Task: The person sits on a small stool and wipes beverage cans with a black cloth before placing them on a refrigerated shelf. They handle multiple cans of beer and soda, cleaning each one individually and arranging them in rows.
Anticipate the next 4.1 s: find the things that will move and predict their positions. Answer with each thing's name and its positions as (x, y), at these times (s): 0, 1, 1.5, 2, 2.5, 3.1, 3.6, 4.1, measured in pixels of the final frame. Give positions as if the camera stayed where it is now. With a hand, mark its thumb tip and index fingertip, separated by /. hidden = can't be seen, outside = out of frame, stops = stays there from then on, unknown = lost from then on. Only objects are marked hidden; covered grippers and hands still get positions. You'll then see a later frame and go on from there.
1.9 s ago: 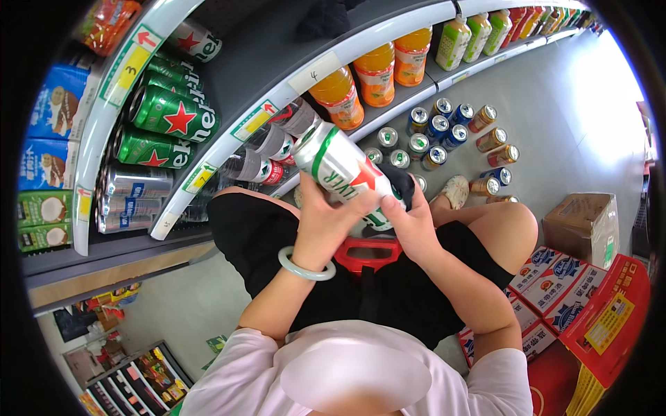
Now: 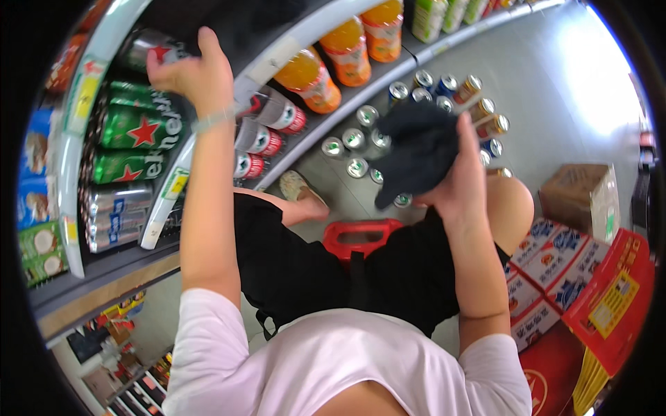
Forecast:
black cloth: (416, 149) (475, 117) (383, 171) (352, 180) (364, 187) (365, 147) (361, 173) (363, 170)
silver Heineken can: (402, 198) (391, 209) (330, 191) (328, 194) (317, 200) (295, 181) (263, 167) (153, 78)
left hand: (212, 37)/(157, 62) (367, 204)/(369, 175) (361, 206)/(327, 156) (359, 202)/(326, 158) (308, 181)/(325, 151) (302, 162)/(276, 131) (306, 155)/(264, 127) (171, 59)/(135, 76)
right hand: (464, 118)/(425, 118) (501, 108)/(485, 83) (380, 152)/(368, 140) (346, 207)/(335, 182) (361, 166)/(348, 174) (334, 207)/(359, 146) (328, 214)/(359, 141) (343, 177)/(361, 141)

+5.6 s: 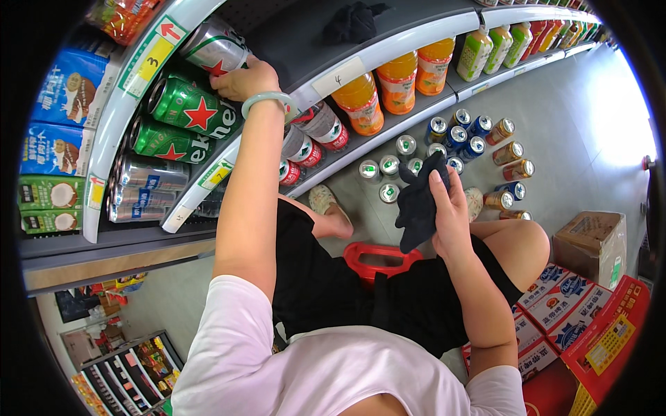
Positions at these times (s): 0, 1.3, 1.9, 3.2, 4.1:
black cloth: (420, 203) (480, 183) (419, 197) (415, 196) (428, 164)
silver Heineken can: (219, 52) (219, 48) (232, 55) stops
silver Heineken can: hidden (413, 196) (418, 197) (372, 212) (387, 191)
left hand: (253, 60)/(213, 79) (255, 59)/(195, 77) (366, 149)/(371, 126) (370, 243)/(395, 179) (377, 237)/(390, 159)
right hand: (434, 171)/(430, 165) (512, 159)/(492, 150) (409, 202)/(413, 189) (396, 227)/(407, 183) (422, 187)/(432, 174)

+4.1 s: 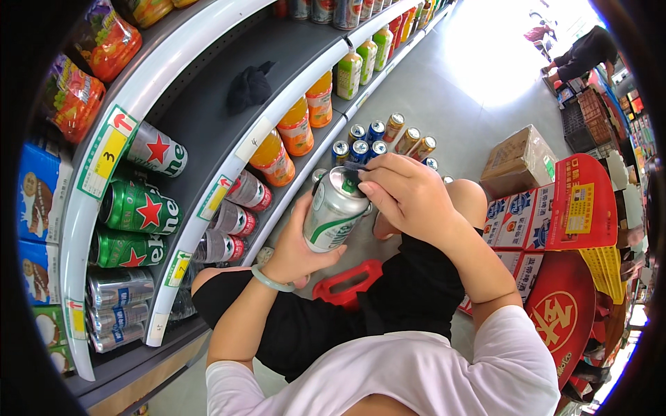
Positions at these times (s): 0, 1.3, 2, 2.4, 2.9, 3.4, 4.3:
black cloth: (359, 173) (216, 175) (217, 158) (231, 159) (248, 162) (364, 194) (375, 218)
silver Heineken can: (335, 211) (175, 151) (172, 159) (168, 160) (162, 162) stops
silver Heineken can: (364, 208) (364, 208) (364, 208) (364, 208) (364, 208) (361, 208) (352, 231)
left hand: (345, 251)/(324, 188) (218, 212)/(202, 201) (220, 203)/(199, 195) (222, 188)/(170, 181) (248, 203)/(198, 189) (289, 190)/(287, 178) (344, 260)/(329, 209)
right hand: (363, 190)/(365, 178) (172, 179)/(173, 124) (178, 121)/(194, 104) (186, 136)/(182, 129) (226, 125)/(237, 126) (359, 194)/(365, 187) (369, 228)/(356, 204)

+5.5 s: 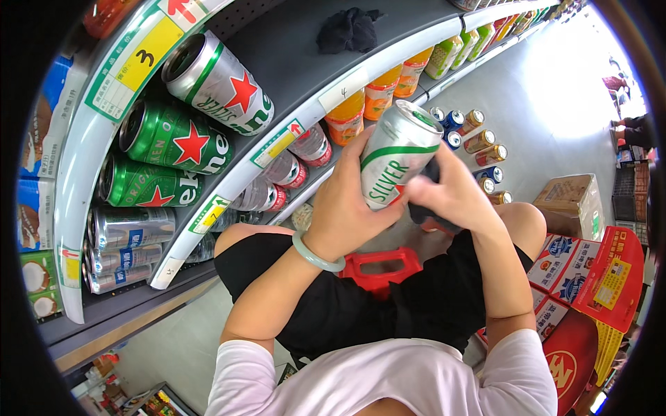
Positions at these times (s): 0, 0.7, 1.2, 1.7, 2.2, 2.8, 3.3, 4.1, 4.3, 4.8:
black cloth: (429, 198) (327, 32) (249, 27) (392, 66) (411, 161) (418, 236) (429, 191) (443, 210) (440, 212) (422, 227)
silver Heineken can: (398, 154) (274, 22) (215, 18) (234, 20) stops
silver Heineken can: (379, 199) (379, 199) (379, 199) (379, 199) (376, 202) (401, 221) (398, 247) (385, 217) (385, 213) (394, 197)
left hand: (399, 198)/(367, 129) (402, 200)/(410, 173) (416, 202)/(424, 182) (377, 246)/(377, 240) (377, 246)/(376, 243) (391, 254)/(392, 199) (421, 266)/(417, 200) (406, 217)/(388, 176) (376, 181)/(392, 168) (399, 250)/(366, 153)
right hand: (404, 174)/(409, 137) (254, 12)/outside (200, 27)/outside (395, 20)/(382, 23) (367, 214)/(385, 192) (399, 239)/(407, 200) (436, 231)/(434, 206) (472, 166)/(440, 163) (469, 166)/(437, 158) (406, 228)/(411, 185)

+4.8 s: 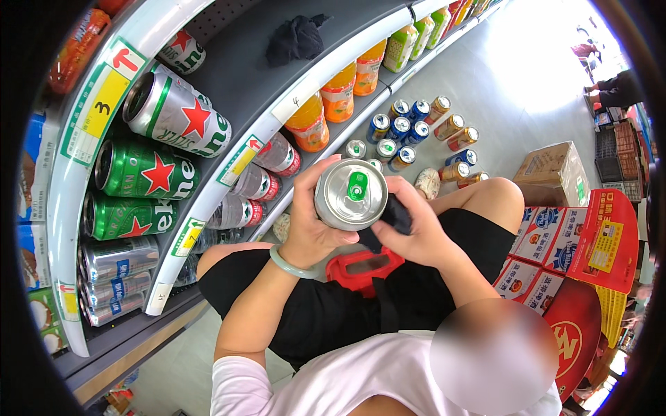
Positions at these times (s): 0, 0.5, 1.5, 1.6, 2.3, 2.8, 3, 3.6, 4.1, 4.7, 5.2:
black cloth: (387, 220) (342, 148) (244, 70) (244, 71) (387, 152) (383, 156) (380, 157) (341, 177) (328, 185) (395, 171) (403, 194)
silver Heineken can: (352, 196) (317, 84) (183, 52) (184, 53) (192, 51) stops
silver Heineken can: hidden hidden hidden hidden hidden hidden hidden (326, 181) (326, 183) (348, 199) (351, 185)
left hand: (363, 247)/(319, 158) (249, 159)/(259, 135) (351, 173)/(330, 158) (347, 172)/(327, 157) (375, 178)/(363, 157) (369, 175)/(367, 164) (361, 181)/(352, 182) (364, 248)/(359, 248) (343, 233)/(340, 226) (370, 232)/(353, 170) (371, 218)/(344, 162)
right hand: (371, 224)/(369, 181) (307, 98)/(316, 86) (194, 67)/(204, 32) (202, 59)/(211, 30) (405, 118)/(392, 110) (398, 126)/(386, 118) (395, 127)/(384, 122) (322, 193)/(327, 170) (329, 196)/(321, 180) (378, 203)/(370, 144) (386, 202)/(379, 160)

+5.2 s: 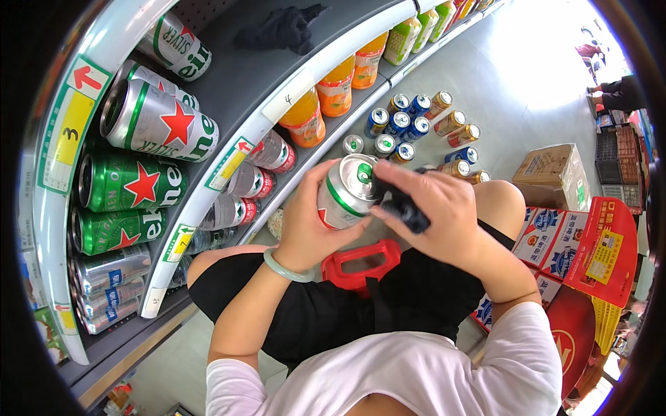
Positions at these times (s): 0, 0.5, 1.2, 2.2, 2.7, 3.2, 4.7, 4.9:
black cloth: (404, 206) (374, 212) (354, 170) (265, 58) (375, 112) (369, 170) (417, 168) (405, 191)
silver Heineken can: (348, 192) (322, 190) (319, 157) (189, 58) stops
silver Heineken can: (368, 163) (368, 163) (368, 163) (368, 163) (368, 163) (368, 169) (369, 208) (352, 197)
left hand: (368, 226)/(341, 165) (330, 186)/(326, 151) (260, 179)/(303, 123) (352, 234)/(337, 175) (294, 212)/(245, 156) (309, 178)/(280, 138) (376, 229)/(375, 188) (324, 173)/(382, 188)
right hand: (385, 212)/(380, 169) (364, 212)/(361, 169) (322, 197)/(341, 130) (194, 66)/(194, 7) (353, 83)/(347, 85) (365, 180)/(370, 158) (384, 137)/(386, 144) (392, 133)/(369, 150)

